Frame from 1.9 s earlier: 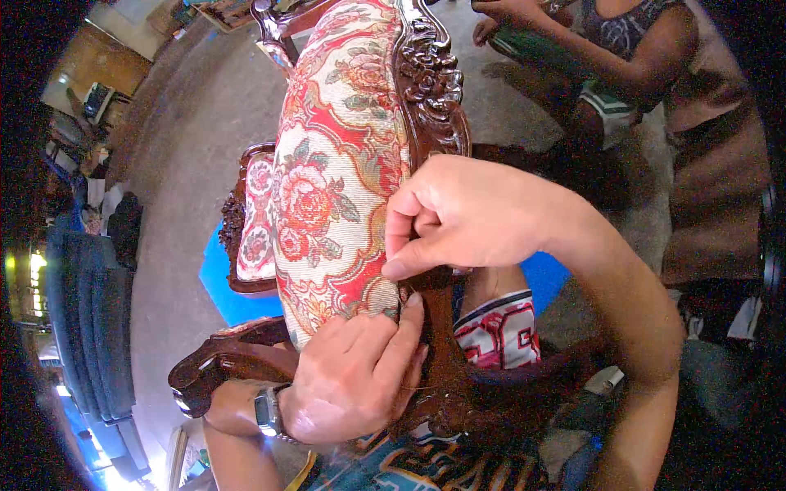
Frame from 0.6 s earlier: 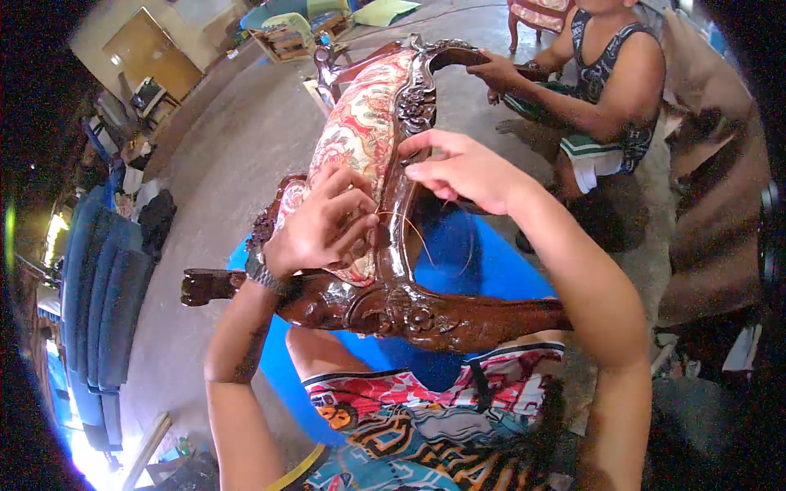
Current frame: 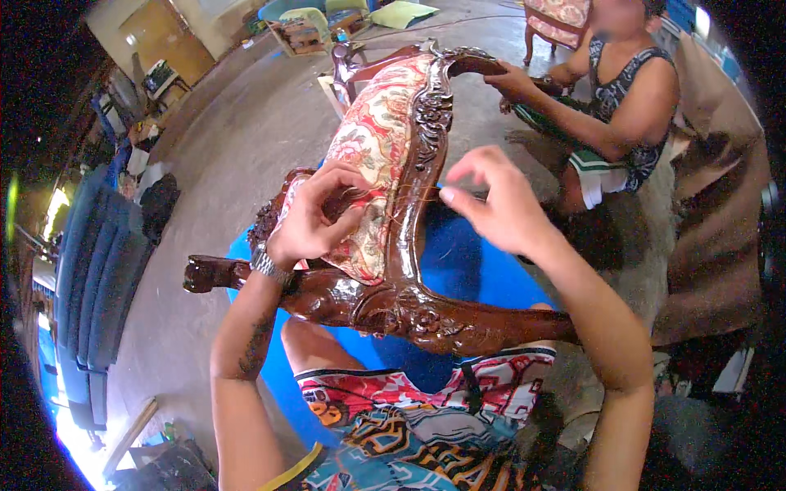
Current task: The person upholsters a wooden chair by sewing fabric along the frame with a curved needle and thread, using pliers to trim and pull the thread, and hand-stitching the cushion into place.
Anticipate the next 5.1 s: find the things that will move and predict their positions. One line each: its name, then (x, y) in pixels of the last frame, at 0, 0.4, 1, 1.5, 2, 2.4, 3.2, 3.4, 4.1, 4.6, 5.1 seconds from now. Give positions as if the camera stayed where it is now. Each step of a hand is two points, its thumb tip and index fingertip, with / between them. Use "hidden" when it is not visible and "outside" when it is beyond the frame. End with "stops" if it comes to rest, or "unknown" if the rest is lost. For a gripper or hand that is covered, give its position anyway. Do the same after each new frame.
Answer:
curved needle: (372, 196) (399, 225) hidden hidden (580, 300) (489, 196) (392, 204) (393, 205) (398, 206) (407, 213) (391, 210)
tan sewing thread: (411, 196) (410, 205) (398, 261) (391, 310) (456, 330) (392, 300) (377, 299) (360, 306) (360, 308) (403, 274) (390, 293)
left hand: (364, 215)/(368, 185) (388, 239)/(380, 243) (489, 363)/(501, 324) (347, 277)/(333, 280) (390, 321)/(366, 312) (373, 306)/(346, 308) (366, 300)/(330, 299) (366, 297)/(335, 300) (363, 287)/(331, 299) (368, 304)/(355, 296) (367, 304)/(356, 291)
right hand: (447, 200)/(455, 182) (414, 230)/(416, 216) (521, 357)/(507, 339) (560, 341)/(562, 344) (586, 309)/(577, 314) (494, 198)/(496, 190) (406, 209)/(412, 200) (403, 208)/(405, 202) (409, 204)/(413, 205) (398, 228)/(398, 214) (393, 207)/(405, 204)

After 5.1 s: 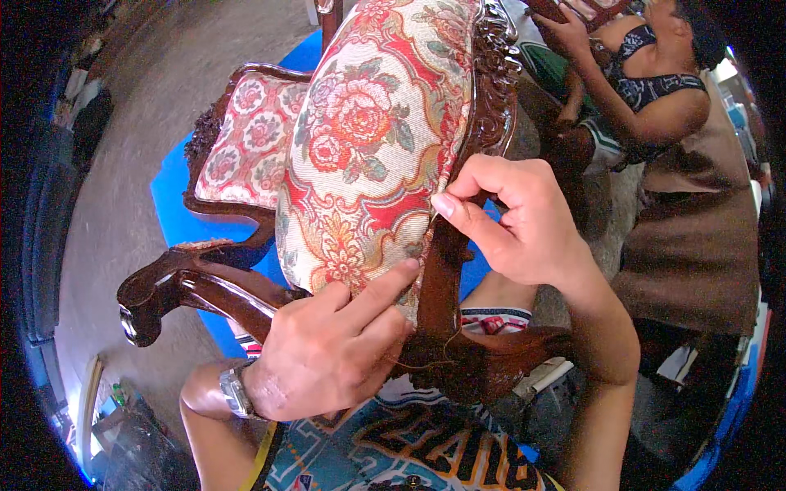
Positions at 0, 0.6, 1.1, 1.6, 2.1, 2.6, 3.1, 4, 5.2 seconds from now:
curved needle: (436, 211) (433, 201) (428, 211) (437, 213) (440, 202) (434, 229) (427, 254) hidden (631, 258)
tan sewing thread: (436, 356) (430, 345) (429, 347) (435, 354) (443, 350) (478, 476) hidden hidden (430, 351)
left hand: (383, 342)/(374, 334) (379, 336)/(368, 332) (379, 337)/(364, 335) (385, 338)/(370, 338) (391, 343)/(362, 347) outside/(399, 476) unknown
right hand: (441, 209)/(459, 206) (442, 197)/(457, 199) (433, 204)/(458, 211) (444, 210)/(457, 211) (444, 200)/(459, 201) (500, 181)/(493, 163) (444, 269)/(447, 249) (436, 342)/(439, 338) (644, 271)/(634, 270)

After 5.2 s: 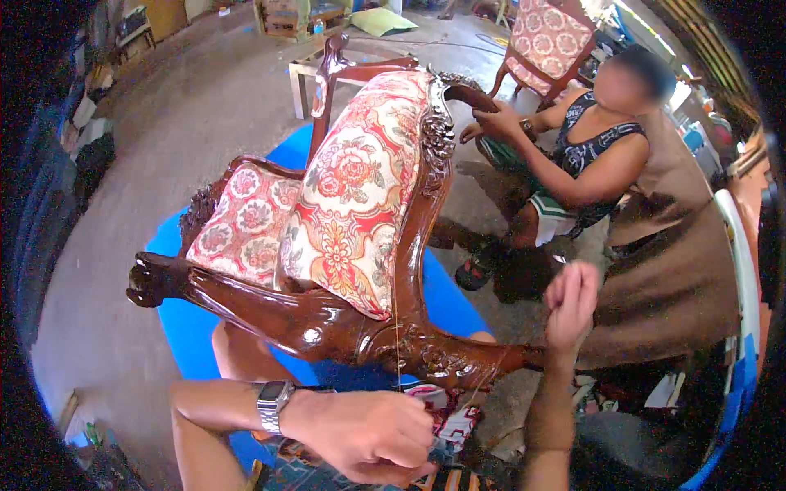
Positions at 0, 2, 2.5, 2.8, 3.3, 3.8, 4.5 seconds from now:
red-handled pliers: hidden hidden hidden (740, 311) (700, 292) (497, 243) (510, 211)
right hand: (575, 265)/(567, 268) (741, 295)/(751, 305) (742, 303)/(742, 312) (740, 307)/(741, 317) (712, 301)/(713, 298) (585, 214)/(598, 201) (481, 251)/(485, 213)

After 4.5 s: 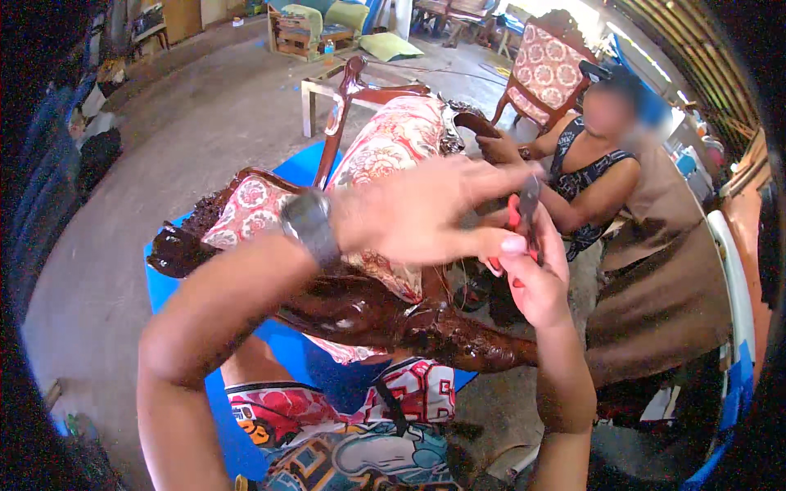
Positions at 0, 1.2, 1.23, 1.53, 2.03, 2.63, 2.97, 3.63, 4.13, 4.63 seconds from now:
red-handled pliers: (522, 221) (442, 272) (442, 272) (437, 268) (445, 272) (445, 271) (446, 271) (443, 267) (446, 260) (537, 265)
left hand: (500, 237)/(519, 173) (415, 259)/(432, 183) (416, 259)/(431, 183) stops
right hand: (498, 254)/(501, 222) (476, 303)/(474, 280) (476, 305)/(474, 283) (458, 302)/(466, 285) (460, 291)/(472, 291) (453, 288)/(470, 290) (456, 289)/(464, 281) (454, 288)/(465, 274) (448, 270)/(465, 274) (531, 283)/(525, 286)

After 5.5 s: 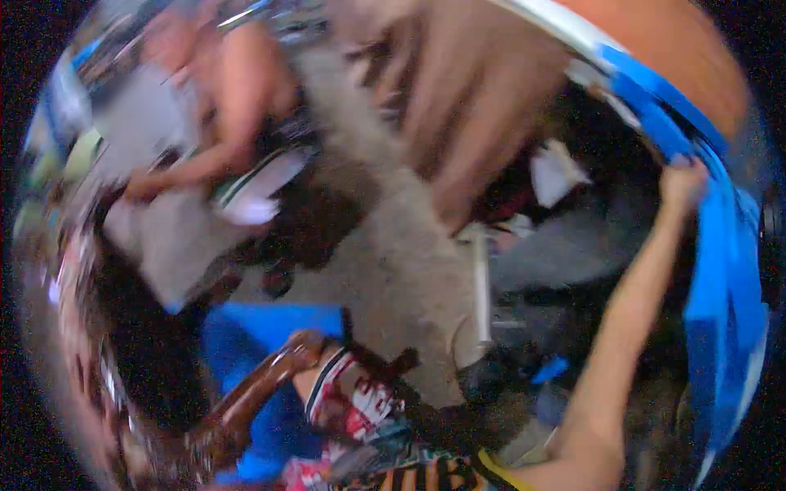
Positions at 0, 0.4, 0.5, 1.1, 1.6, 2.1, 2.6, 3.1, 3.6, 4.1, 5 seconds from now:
curved needle: hidden hidden hidden (78, 362) hidden hidden hidden hidden (140, 411) (141, 422) (143, 429)
tan sewing thread: hidden (162, 450) (162, 450) (162, 450) (171, 456) (201, 385) (202, 326) (274, 329) (182, 431) (194, 423) (199, 424)
left hand: (113, 400)/(86, 359) (99, 402)/(86, 379) (101, 414)/(89, 391) (108, 432)/(87, 412) (149, 445)/(102, 408) (195, 482)/(136, 428) (161, 473)/(130, 440) (180, 486)/(166, 464) (181, 488)/(167, 469) (183, 490)/(173, 474) (182, 490)/(172, 473)
right hand: (648, 128)/(663, 130) (122, 191)/(126, 186) (126, 189)/(131, 186) (81, 363)/(80, 346) (80, 324)/(89, 332) (157, 254)/(163, 259) (258, 123)/(273, 120) (408, 111)/(418, 102) (142, 404)/(149, 401) (142, 422)/(147, 415) (144, 424)/(146, 422)

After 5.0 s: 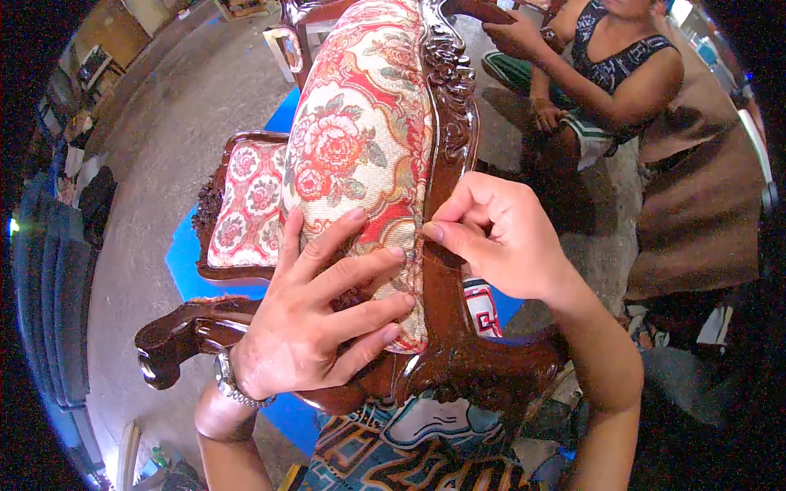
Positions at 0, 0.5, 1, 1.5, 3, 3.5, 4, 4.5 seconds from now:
curved needle: (421, 230) (413, 248) (408, 238) (522, 272) (536, 250) (418, 234) stops
tan sewing thread: (448, 273) (444, 279) hidden hidden (473, 346) (450, 355) stops
left hand: (382, 332)/(403, 307) (380, 325)/(404, 303) (390, 295)/(405, 256) (519, 315)/(518, 309) (411, 377)/(415, 326) (423, 387)/(398, 286) (426, 387)/(392, 281) (424, 386)/(390, 282)
right hand: (432, 228)/(446, 229) (423, 247)/(435, 239) (413, 230)/(420, 223) (502, 346)/(509, 316) (557, 247)/(557, 244) (431, 234)/(446, 231) (428, 232)/(445, 230) (436, 230)/(441, 228)

